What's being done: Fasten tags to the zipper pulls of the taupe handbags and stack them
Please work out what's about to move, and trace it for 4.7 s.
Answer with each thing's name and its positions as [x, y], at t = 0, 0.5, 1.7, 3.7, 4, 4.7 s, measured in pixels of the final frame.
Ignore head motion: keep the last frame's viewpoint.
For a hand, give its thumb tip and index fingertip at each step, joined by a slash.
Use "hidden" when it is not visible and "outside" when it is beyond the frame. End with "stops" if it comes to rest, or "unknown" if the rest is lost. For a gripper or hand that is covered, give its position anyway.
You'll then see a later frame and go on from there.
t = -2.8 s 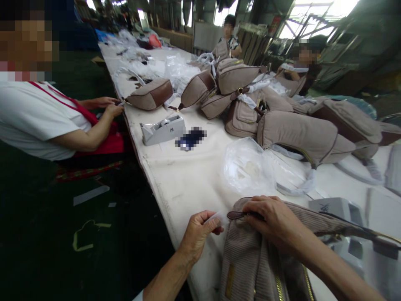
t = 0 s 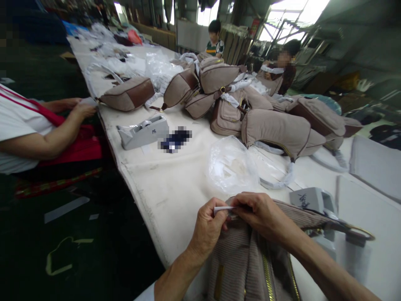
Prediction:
taupe corduroy handbag with gold zippers: [257, 258] [259, 259] [261, 262] hidden [263, 248] [281, 263]
small white zipper-pull tag: [224, 209] [229, 214] hidden hidden [233, 217] [258, 229]
left hand: [226, 210]/[228, 213] [230, 215]/[234, 217] [236, 216]/[229, 222] unknown
right hand: [236, 208]/[231, 214] [244, 216]/[240, 218] [234, 223]/[234, 223] [357, 278]/[350, 281] outside [265, 230]/[269, 244]

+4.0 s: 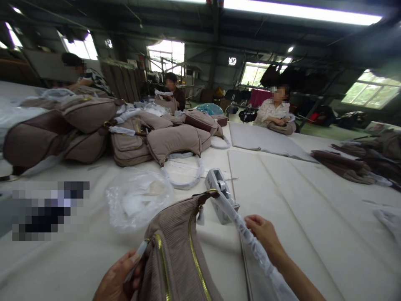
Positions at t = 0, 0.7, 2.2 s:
taupe corduroy handbag with gold zippers: [177, 253] [172, 261] [177, 260]
small white zipper-pull tag: [140, 252] [155, 246] [165, 249]
left hand: [145, 252]/[139, 264] [159, 241]/[162, 252] [159, 249]/[162, 264]
right hand: [248, 217]/[250, 221] [155, 244]/[164, 252] [172, 244]/[178, 252]

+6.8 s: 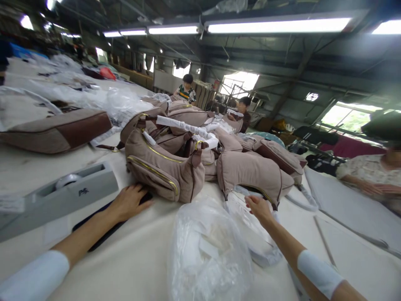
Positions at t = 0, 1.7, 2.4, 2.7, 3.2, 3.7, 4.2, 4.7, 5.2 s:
taupe corduroy handbag with gold zippers: [252, 174] outside outside outside outside outside outside outside outside
right hand: [239, 198]/[241, 204] [308, 288]/[280, 275] unknown

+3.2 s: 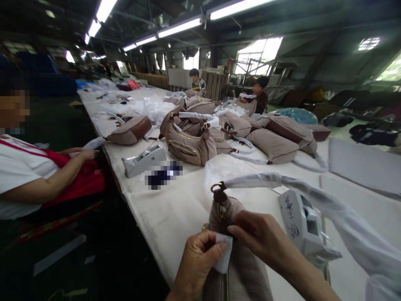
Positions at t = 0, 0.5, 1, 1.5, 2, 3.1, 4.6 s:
taupe corduroy handbag with gold zippers: [235, 255] [254, 266] [253, 276] [256, 274] [255, 269] [259, 271] [252, 274]
small white zipper-pull tag: [222, 253] [240, 265] [249, 260] [249, 240] [248, 229] [257, 229] [248, 236]
left hand: [229, 243]/[228, 247] [242, 260]/[242, 265] [252, 254]/[251, 260] [252, 232]/[256, 240] [253, 223]/[253, 232] [257, 228]/[260, 234] [252, 234]/[257, 241]
right hand: [231, 226]/[239, 233] [254, 227]/[267, 245] [255, 225]/[257, 245] [266, 214]/[263, 219] [259, 209]/[260, 221] [262, 228]/[255, 227] [263, 241]/[254, 233]

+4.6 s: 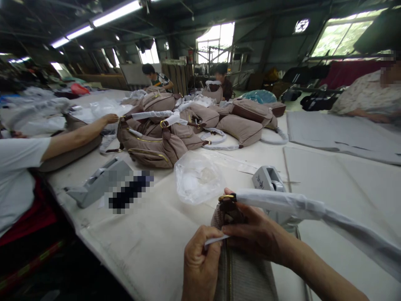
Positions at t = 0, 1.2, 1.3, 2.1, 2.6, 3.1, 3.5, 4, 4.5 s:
taupe corduroy handbag with gold zippers: [238, 263] [242, 254] [241, 255] [240, 257] [241, 262] [246, 263] [240, 259] [243, 261] [241, 265]
small white zipper-pull tag: [216, 240] [225, 237] [225, 237] [227, 238] [229, 237] [234, 241] [233, 241] [235, 241] [240, 250]
left hand: [219, 237]/[225, 243] [229, 236]/[222, 250] [229, 236]/[223, 250] [229, 236]/[226, 250] [230, 237]/[227, 251] [236, 239]/[234, 252] [235, 240]/[236, 253] [235, 239]/[237, 252] [240, 248]/[241, 263]
right hand: [233, 239]/[223, 233] [287, 215]/[281, 204] [294, 212]/[289, 203] unknown

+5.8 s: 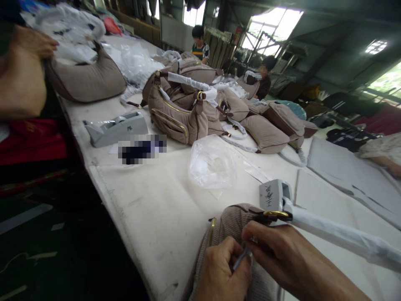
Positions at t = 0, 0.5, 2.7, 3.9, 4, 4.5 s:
taupe corduroy handbag with gold zippers: [235, 259] [243, 262] [220, 229] [218, 237] [222, 238] [217, 220]
small white zipper-pull tag: [241, 258] [249, 254] hidden hidden hidden hidden
bunch of translucent white tags: hidden hidden hidden [259, 230] [255, 191] hidden
left hand: [250, 256]/[248, 267] [251, 251]/[242, 261] [194, 210]/[203, 196] [203, 207]/[206, 205] [208, 209]/[210, 207] [198, 197]/[204, 198]

